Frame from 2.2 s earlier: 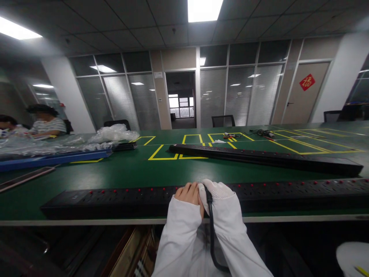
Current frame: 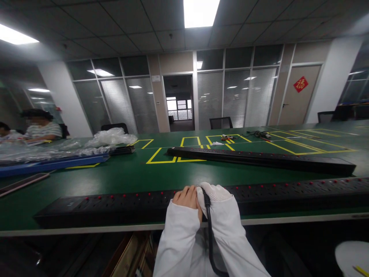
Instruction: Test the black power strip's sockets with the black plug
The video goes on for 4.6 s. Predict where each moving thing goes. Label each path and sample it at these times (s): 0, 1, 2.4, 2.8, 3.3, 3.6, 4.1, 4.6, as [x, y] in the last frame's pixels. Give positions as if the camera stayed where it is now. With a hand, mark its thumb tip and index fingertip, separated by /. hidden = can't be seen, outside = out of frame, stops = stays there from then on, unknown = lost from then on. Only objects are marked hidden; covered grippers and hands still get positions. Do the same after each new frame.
right hand: [201, 192]/[206, 183] [201, 192]/[206, 184] [199, 191]/[207, 186] [204, 187]/[204, 190] [203, 187]/[204, 189] [199, 191]/[205, 185] stops

